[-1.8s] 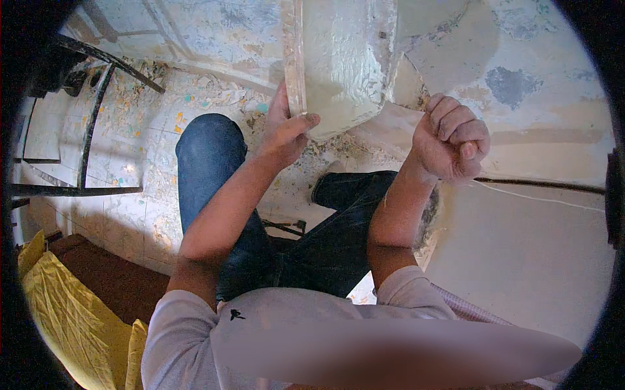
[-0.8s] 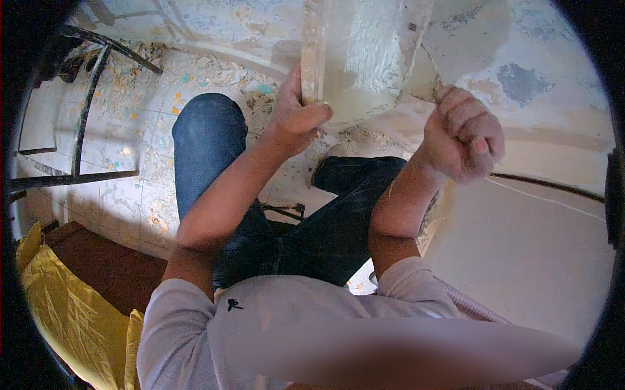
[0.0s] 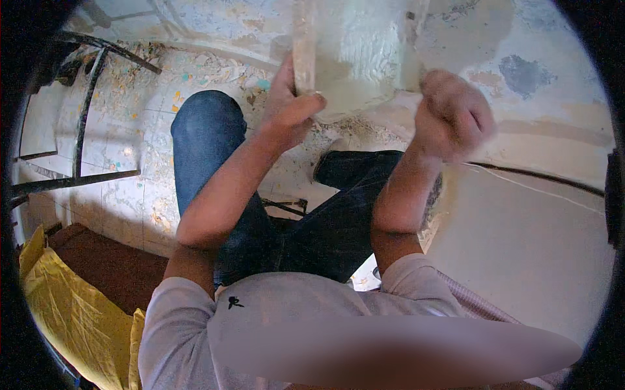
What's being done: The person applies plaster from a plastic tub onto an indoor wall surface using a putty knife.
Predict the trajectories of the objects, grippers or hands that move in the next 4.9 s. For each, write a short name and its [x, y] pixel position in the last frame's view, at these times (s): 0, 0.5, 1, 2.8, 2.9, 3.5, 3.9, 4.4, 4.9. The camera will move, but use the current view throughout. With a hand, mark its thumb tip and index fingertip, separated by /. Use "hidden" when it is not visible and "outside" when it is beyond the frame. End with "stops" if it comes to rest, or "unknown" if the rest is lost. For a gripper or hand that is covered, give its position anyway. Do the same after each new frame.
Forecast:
plastic tub of plaster: [356, 41] [323, 27] [305, 7] outside outside outside [314, 4] [311, 10] [320, 9]
putty knife with wooden handle: [420, 78] [422, 67] [404, 52] [387, 92] [392, 93] [414, 66] [380, 77] [372, 77] [327, 111]
left hand: [319, 100]/[318, 47] [291, 86]/[298, 37] [276, 73]/[283, 28] [260, 47]/[264, 12] [259, 47]/[262, 11] [279, 56]/[282, 10] [307, 52]/[297, 16] [318, 52]/[300, 23] [275, 33]/[298, 28]
right hand: [455, 105]/[445, 113] [468, 126]/[452, 118] [420, 67]/[424, 53] [423, 125]/[411, 109] [430, 129]/[419, 112] [441, 94]/[444, 89] [417, 100]/[420, 97] [416, 95]/[409, 89] [336, 151]/[337, 143]

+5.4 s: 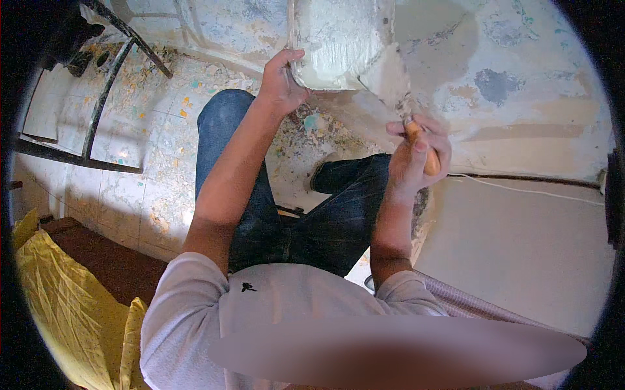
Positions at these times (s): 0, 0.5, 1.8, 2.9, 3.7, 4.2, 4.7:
plastic tub of plaster: [340, 31] [335, 33] [330, 30] [318, 18] [186, 61] [221, 73] [236, 89]
putty knife with wooden handle: [401, 104] [337, 92] [384, 102] [409, 143] [450, 167] [453, 189] [437, 188]
left hand: [298, 48]/[317, 43] [293, 45]/[310, 33] [295, 53]/[309, 38] [281, 54]/[294, 41] [154, 141]/[168, 92] [185, 149]/[197, 106] [201, 160]/[214, 121]
right hand: [410, 137]/[414, 133] [348, 109]/[359, 108] [399, 119]/[407, 123] [432, 169]/[424, 156] [440, 181]/[444, 169] [451, 201]/[450, 191] [437, 201]/[436, 195]

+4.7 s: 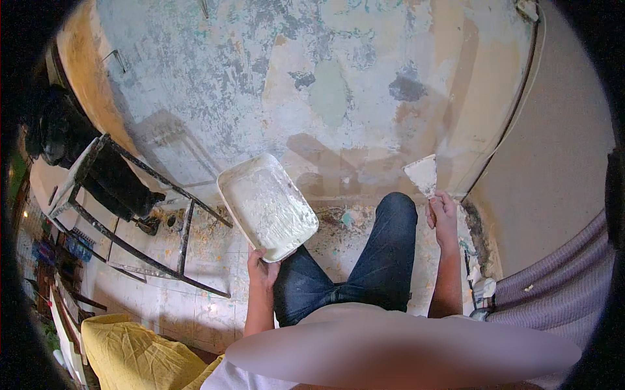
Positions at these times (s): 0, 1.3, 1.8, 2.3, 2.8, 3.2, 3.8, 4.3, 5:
plastic tub of plaster: [268, 207] [299, 192] [307, 191] [303, 187] [300, 186] [293, 182] [299, 185] [302, 178] [319, 190]
putty knife with wooden handle: [428, 190] [357, 207] [342, 212] [336, 210] [333, 217] [337, 215] [332, 220] [359, 193] [461, 54]
left hand: [262, 250]/[265, 230] [294, 223]/[284, 198] [300, 216]/[291, 195] [301, 216]/[292, 196] [302, 216]/[291, 197] [301, 216]/[288, 199] [300, 217]/[290, 199] [293, 215]/[290, 202] [300, 217]/[305, 208]
right hand: [434, 198]/[432, 195] [375, 216]/[363, 200] [362, 219]/[351, 209] [352, 217]/[336, 200] [348, 225]/[331, 207] [351, 221]/[341, 209] [342, 228]/[332, 211] [376, 198]/[366, 191] [460, 69]/[462, 58]

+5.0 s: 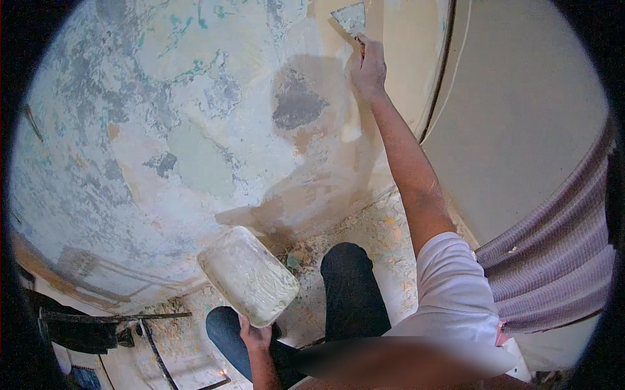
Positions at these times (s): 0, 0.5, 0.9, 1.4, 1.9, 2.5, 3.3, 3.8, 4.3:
plastic tub of plaster: [248, 276] [250, 275] [249, 275] [233, 228] [214, 234] [222, 238] [224, 243] [219, 246] [222, 252]
putty knife with wooden handle: [355, 32] [349, 25] [351, 46] [277, 245] [322, 234] [388, 8] [340, 102] [276, 267] [276, 250]
left hand: [244, 318]/[245, 301] [245, 317]/[245, 300] [247, 316]/[246, 299] [231, 274]/[237, 257] [215, 281]/[219, 264] [224, 287]/[226, 268] [229, 286]/[226, 268] [222, 278]/[216, 260] [228, 281]/[211, 260]
right hand: [359, 53]/[358, 37] [355, 41]/[353, 26] [359, 61]/[359, 49] [306, 244]/[291, 235] [345, 243]/[330, 232] [393, 13]/[390, 3] [355, 125]/[346, 113] [303, 275]/[284, 269] [299, 255]/[288, 246]

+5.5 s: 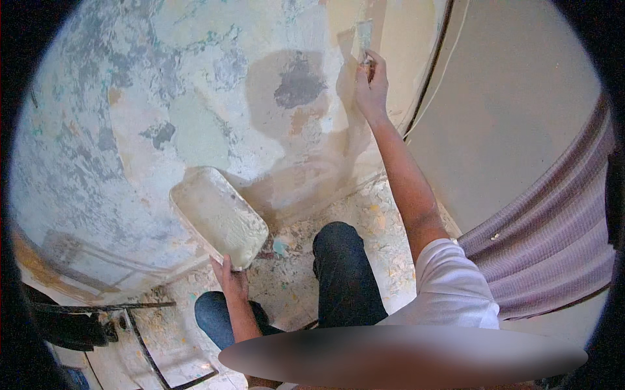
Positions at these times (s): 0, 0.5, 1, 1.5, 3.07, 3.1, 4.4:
plastic tub of plaster: [219, 217] [220, 216] [227, 216] [226, 218] [221, 218] [220, 218] [187, 230]
putty knife with wooden handle: [367, 51] [361, 19] [352, 30] [371, 3] outside outside [309, 132]
left hand: [226, 256]/[212, 246] [229, 257]/[214, 244] [235, 262]/[233, 249] [234, 262]/[229, 246] [231, 262]/[220, 244] [231, 263]/[220, 245] [206, 278]/[199, 254]
right hand: [359, 69]/[367, 53] [361, 34]/[363, 21] [359, 42]/[357, 32] [369, 15]/[371, 7] [386, 2]/outside [389, 3]/outside [320, 165]/[317, 131]

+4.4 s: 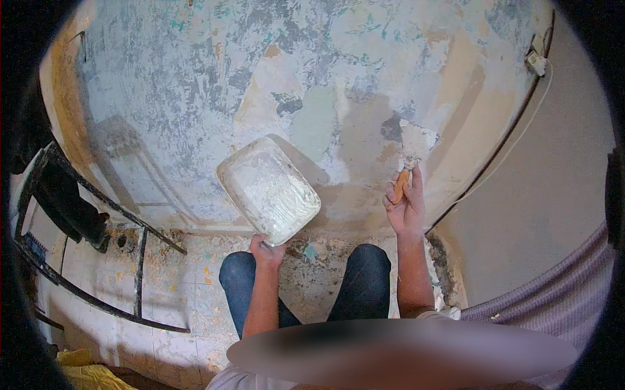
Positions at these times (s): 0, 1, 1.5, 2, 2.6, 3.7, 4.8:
putty knife with wooden handle: [410, 161] [398, 14] [402, 24] [398, 6] [391, 82] [325, 221] [321, 224]
left hand: [263, 235]/[265, 214] [259, 239]/[262, 216] [262, 238]/[264, 214] [264, 237]/[265, 215] [268, 239]/[271, 218] [263, 225]/[254, 206] [283, 224]/[265, 206]
right hand: [410, 184]/[413, 163] [403, 29]/[404, 13] [406, 43]/[406, 26] [408, 25]/[409, 8] [402, 91]/[392, 81] [330, 232]/[324, 218] [335, 232]/[329, 223]

